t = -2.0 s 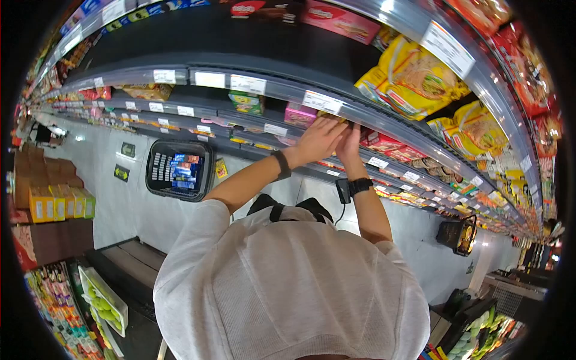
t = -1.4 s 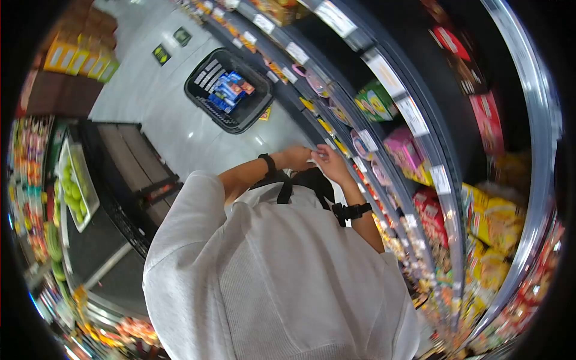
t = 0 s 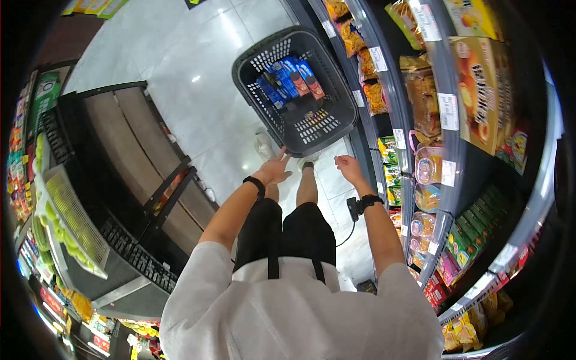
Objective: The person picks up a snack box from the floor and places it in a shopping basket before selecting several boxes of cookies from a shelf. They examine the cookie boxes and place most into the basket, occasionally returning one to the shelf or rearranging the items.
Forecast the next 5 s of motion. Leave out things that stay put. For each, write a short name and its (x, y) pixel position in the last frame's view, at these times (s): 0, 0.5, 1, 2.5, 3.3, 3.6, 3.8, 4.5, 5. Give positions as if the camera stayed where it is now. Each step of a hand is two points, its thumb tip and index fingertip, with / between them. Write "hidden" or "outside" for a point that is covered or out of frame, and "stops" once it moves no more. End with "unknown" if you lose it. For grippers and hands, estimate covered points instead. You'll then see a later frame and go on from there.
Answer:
black plastic shopping basket: (295, 92) (294, 96) (285, 99) (276, 97) (271, 100) (263, 72) stops
yellow snack box: (321, 116) (321, 116) (321, 116) (321, 116) (320, 122) (320, 125) (324, 130) (343, 165) (418, 259)
left hand: (289, 174)/(289, 154) (291, 147)/(286, 140) (263, 144)/(261, 137) (292, 144)/(291, 137) (285, 142)/(284, 137) (301, 142)/(298, 136) (312, 144)/(309, 138) (347, 155)/(343, 139) (406, 273)/(424, 249)
right hand: (334, 158)/(336, 159) (339, 131)/(342, 131) (320, 143)/(316, 143) (310, 137)/(311, 124) (309, 130)/(313, 119) (311, 135)/(315, 128) (314, 146)/(318, 135) (328, 202)/(332, 188) (396, 289)/(413, 284)

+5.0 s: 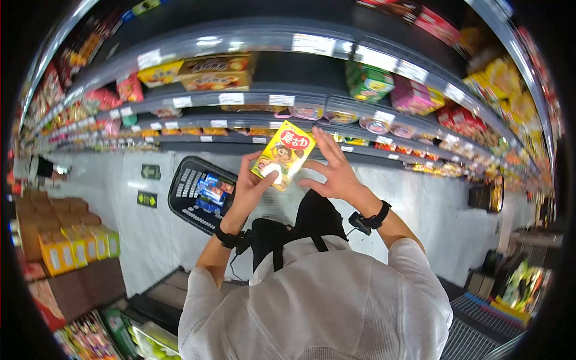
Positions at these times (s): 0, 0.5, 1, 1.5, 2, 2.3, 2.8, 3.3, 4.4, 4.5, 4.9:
yellow snack box: (284, 156) (378, 162) (418, 123) (438, 116) (447, 115) (449, 114) (447, 113) (442, 111) (452, 112) (452, 112) hidden
left hand: (273, 172)/(263, 152) (366, 176)/(357, 166) (418, 137)/(413, 129) (435, 129)/(432, 119) (446, 130)/(437, 110) (452, 125)/(442, 107) (452, 116)/(443, 112) (447, 114)/(442, 118) (445, 150)/(439, 148) (426, 152)/(420, 149) (274, 198)/(273, 194)
right hand: (303, 184)/(307, 165) (381, 194)/(391, 168) (430, 148)/(437, 128) (443, 131)/(449, 119) (451, 119)/(448, 116) (450, 120)/(449, 120) (446, 115)/(440, 117) (441, 110)/(431, 111) unknown

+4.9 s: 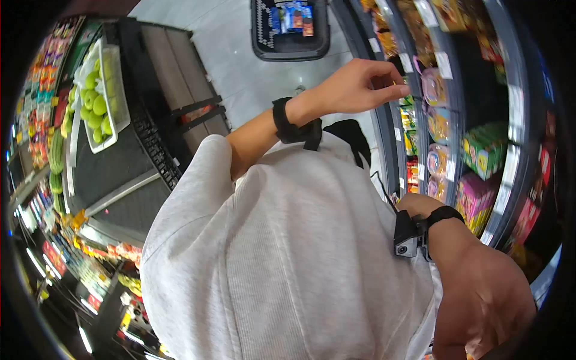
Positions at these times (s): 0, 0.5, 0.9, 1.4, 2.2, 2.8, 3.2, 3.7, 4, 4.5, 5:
blue and pink Oreo cookie box: (308, 21) (308, 21) (308, 21) (308, 21) (307, 16) outside outside (311, 22) (365, 86) (538, 178) hidden
left hand: (403, 96)/(398, 91) (318, 3)/(315, 4) outside (276, 30)/(274, 30) (291, 26)/(289, 29) outside outside outside (365, 15)/(363, 15) unknown

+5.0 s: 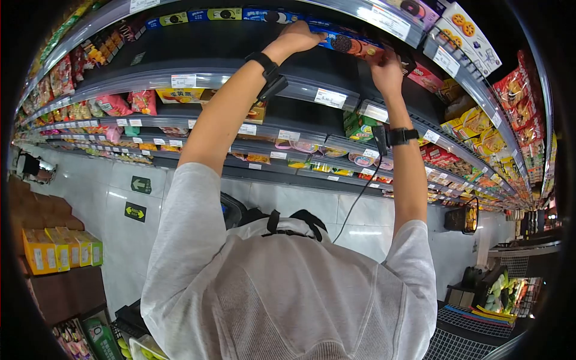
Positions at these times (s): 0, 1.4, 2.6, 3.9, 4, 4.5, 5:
blue and pink Oreo cookie box: (347, 42) (316, 33) hidden hidden hidden hidden hidden
left hand: (328, 34)/(306, 27) (307, 29)/(302, 31) (255, 228)/(252, 226) (181, 212)/(181, 214) (183, 212)/(183, 213) (192, 220)/(192, 221) (199, 226)/(199, 226)
right hand: (367, 56)/(380, 49) (320, 38)/(321, 28) (313, 229)/(311, 220) (222, 222)/(226, 220) (225, 220)/(233, 217) (211, 223)/(213, 211) (213, 222)/(210, 216)

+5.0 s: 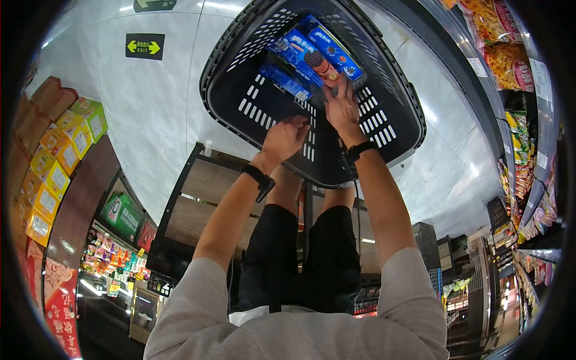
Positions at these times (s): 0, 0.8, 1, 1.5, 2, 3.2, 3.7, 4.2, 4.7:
blue and pink Oreo cookie box: (313, 59) (340, 156) (370, 256) outside outside hidden hidden hidden hidden
left hand: (307, 127)/(304, 120) (269, 140)/(269, 128) (295, 239)/(296, 224) outside unknown
right hand: (329, 102)/(325, 84) (365, 208)/(375, 213) (389, 280)/(391, 291) outside outside unknown

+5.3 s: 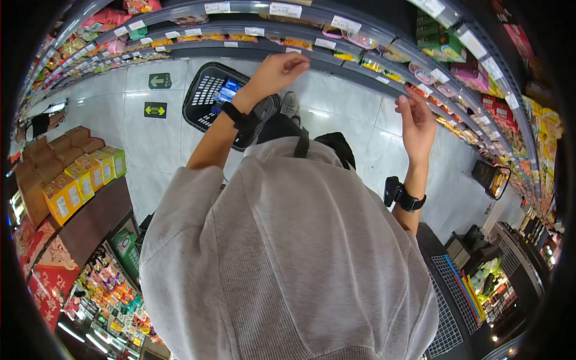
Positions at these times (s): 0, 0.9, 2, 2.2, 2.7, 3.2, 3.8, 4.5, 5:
left hand: (307, 67)/(306, 62) (209, 170)/(209, 169) (203, 114)/(203, 114) (207, 116)/(207, 115) (211, 120)/(211, 120) (218, 116)/(217, 118) (222, 118)/(221, 117) (223, 117)/(222, 115) (221, 120)/(221, 119)
right hand: (402, 99)/(404, 89) (327, 185)/(331, 178) (244, 106)/(254, 100) (243, 113)/(250, 108) (250, 118)/(255, 117) (249, 105)/(254, 102) (248, 108)/(250, 98) stops

